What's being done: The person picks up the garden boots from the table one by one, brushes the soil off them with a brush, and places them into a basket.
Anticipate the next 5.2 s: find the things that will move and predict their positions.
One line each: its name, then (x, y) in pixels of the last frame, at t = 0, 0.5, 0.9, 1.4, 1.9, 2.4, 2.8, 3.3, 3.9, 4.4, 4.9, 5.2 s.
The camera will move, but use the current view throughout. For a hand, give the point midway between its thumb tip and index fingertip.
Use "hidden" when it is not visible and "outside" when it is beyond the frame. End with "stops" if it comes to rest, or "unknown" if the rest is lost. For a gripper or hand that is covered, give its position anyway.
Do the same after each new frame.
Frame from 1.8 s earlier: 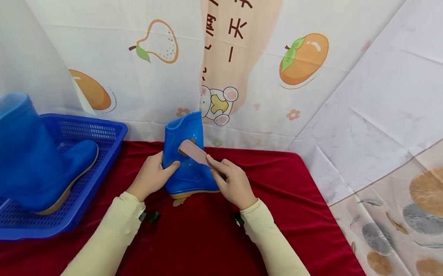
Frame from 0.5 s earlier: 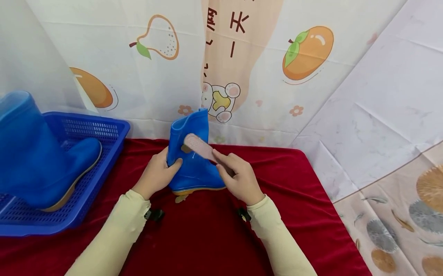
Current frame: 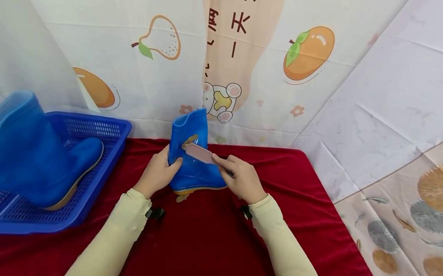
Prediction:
pink brush: (206, 156) (199, 158) (205, 156) (208, 146) (211, 156) (204, 156) (213, 153) (208, 153) (202, 156) (212, 154) (203, 156) (208, 156)

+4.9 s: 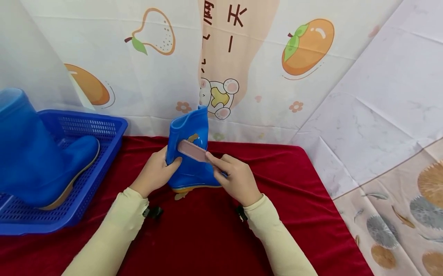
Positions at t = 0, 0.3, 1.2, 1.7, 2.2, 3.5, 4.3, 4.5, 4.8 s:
pink brush: (199, 154) (205, 154) (204, 155) (210, 150) (204, 155) (224, 154) (226, 140) (207, 156) (219, 155)
elongated brown soil clump: (192, 139) (190, 138) (190, 138) (187, 144) (191, 138) (210, 140) hidden hidden hidden
right hand: (209, 161) (213, 161) (211, 161) (216, 159) (211, 162) (228, 158) (231, 153) (217, 163) (224, 162)

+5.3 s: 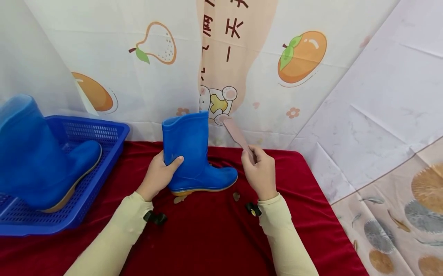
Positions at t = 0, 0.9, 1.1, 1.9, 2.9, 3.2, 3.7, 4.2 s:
blue rubber boot: (190, 158) (188, 148) (186, 146) (182, 144) (195, 168) (199, 176) (198, 162) (200, 158)
pink brush: (238, 136) (226, 146) (206, 172) (206, 196) (219, 171) (214, 171) (215, 153) (218, 160)
left hand: (177, 151) (173, 136) (171, 138) (166, 133) unknown
right hand: (242, 151) (232, 165) (219, 187) (224, 193) (211, 172) (208, 175) (219, 167) (220, 168)

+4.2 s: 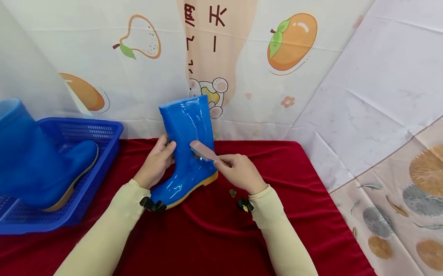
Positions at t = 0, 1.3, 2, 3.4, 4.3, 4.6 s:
pink brush: (209, 153) (199, 148) (205, 159) (198, 160) (203, 162) (211, 165)
small brown soil clump: (199, 156) (193, 157) (190, 156) (180, 195) stops
left hand: (171, 135) (175, 145) stops
right hand: (212, 161) (205, 154) (210, 162) (203, 164) (207, 165) (215, 168)

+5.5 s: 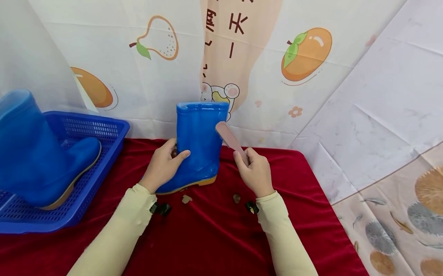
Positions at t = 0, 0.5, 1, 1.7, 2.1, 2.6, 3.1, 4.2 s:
blue rubber boot: (197, 150) (194, 145) (191, 142) (183, 136) (137, 116) (43, 103) (73, 138) (77, 139)
left hand: (183, 146) (181, 144) (178, 141) (166, 135) (116, 113) (17, 97) (56, 134) (162, 136)

